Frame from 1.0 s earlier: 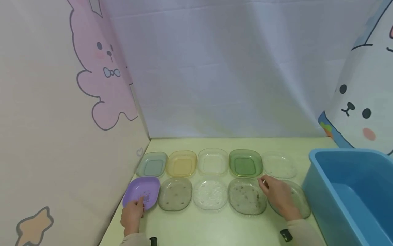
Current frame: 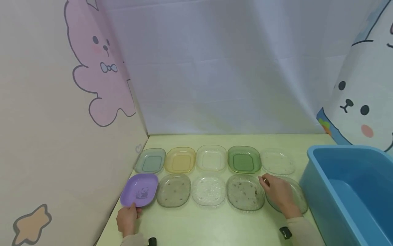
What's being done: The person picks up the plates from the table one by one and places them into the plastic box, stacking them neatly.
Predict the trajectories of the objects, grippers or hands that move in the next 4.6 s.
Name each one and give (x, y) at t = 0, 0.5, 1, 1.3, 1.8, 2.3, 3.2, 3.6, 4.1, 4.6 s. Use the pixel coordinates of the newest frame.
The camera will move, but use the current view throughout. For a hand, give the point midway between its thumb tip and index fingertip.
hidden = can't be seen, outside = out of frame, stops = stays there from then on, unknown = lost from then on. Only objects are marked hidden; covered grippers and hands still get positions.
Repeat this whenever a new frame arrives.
purple plastic plate: (139, 190) (140, 186) (164, 167) (181, 165) (206, 165) (231, 175) (240, 181) (240, 174) (243, 154) (252, 120)
left hand: (135, 209) (131, 204) (150, 182) (165, 176) (188, 172) (212, 178) (220, 182) (217, 175) stops
right hand: (261, 180) (262, 180) (262, 179) (262, 179) (259, 179) (262, 182) (259, 185) (261, 179) (266, 161) (278, 131)

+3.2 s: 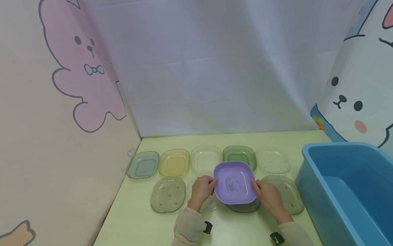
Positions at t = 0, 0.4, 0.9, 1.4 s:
purple plastic plate: (235, 183) (236, 176) (237, 156) (246, 121)
left hand: (216, 185) (211, 178) (207, 178) (208, 178)
right hand: (255, 187) (256, 181) (261, 163) (272, 131)

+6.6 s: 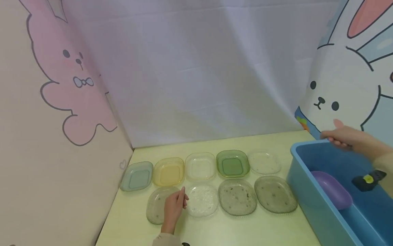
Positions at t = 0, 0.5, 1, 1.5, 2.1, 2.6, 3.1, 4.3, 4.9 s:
smoky gray translucent plate: (161, 204) (161, 204) (161, 204) (161, 204) (161, 204) (161, 204) (161, 204) (162, 203) (162, 187)
left hand: (185, 194) (186, 194) (189, 194) (192, 194) (173, 192) (137, 205) (143, 213) (144, 214) (144, 199)
right hand: (325, 140) (291, 88) (238, 129) (234, 168) (251, 169) (256, 175) (258, 177) (259, 181) (260, 181)

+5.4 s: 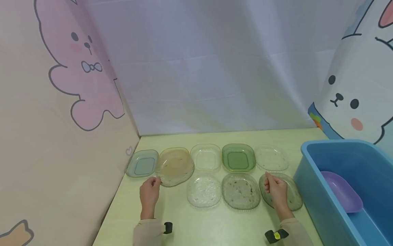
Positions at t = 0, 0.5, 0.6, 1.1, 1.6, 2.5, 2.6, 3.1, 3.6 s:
smoky gray translucent plate: (174, 168) (205, 173) (210, 174) (227, 181) (228, 180) (227, 176) (227, 171) (233, 132) (270, 101)
left hand: (159, 180) (187, 184) (192, 184) (208, 188) (208, 187) (208, 184) (206, 183) (204, 186) (201, 187)
right hand: (265, 177) (264, 177) (264, 177) (261, 178) (248, 183) (246, 181) (246, 177) (242, 145) (269, 116)

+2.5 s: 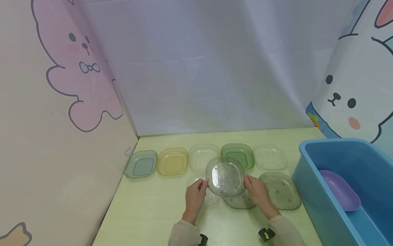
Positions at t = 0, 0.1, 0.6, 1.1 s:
smoky gray translucent plate: (226, 176) (226, 171) (232, 132) (268, 101)
right hand: (245, 181) (245, 176) (241, 145) (267, 116)

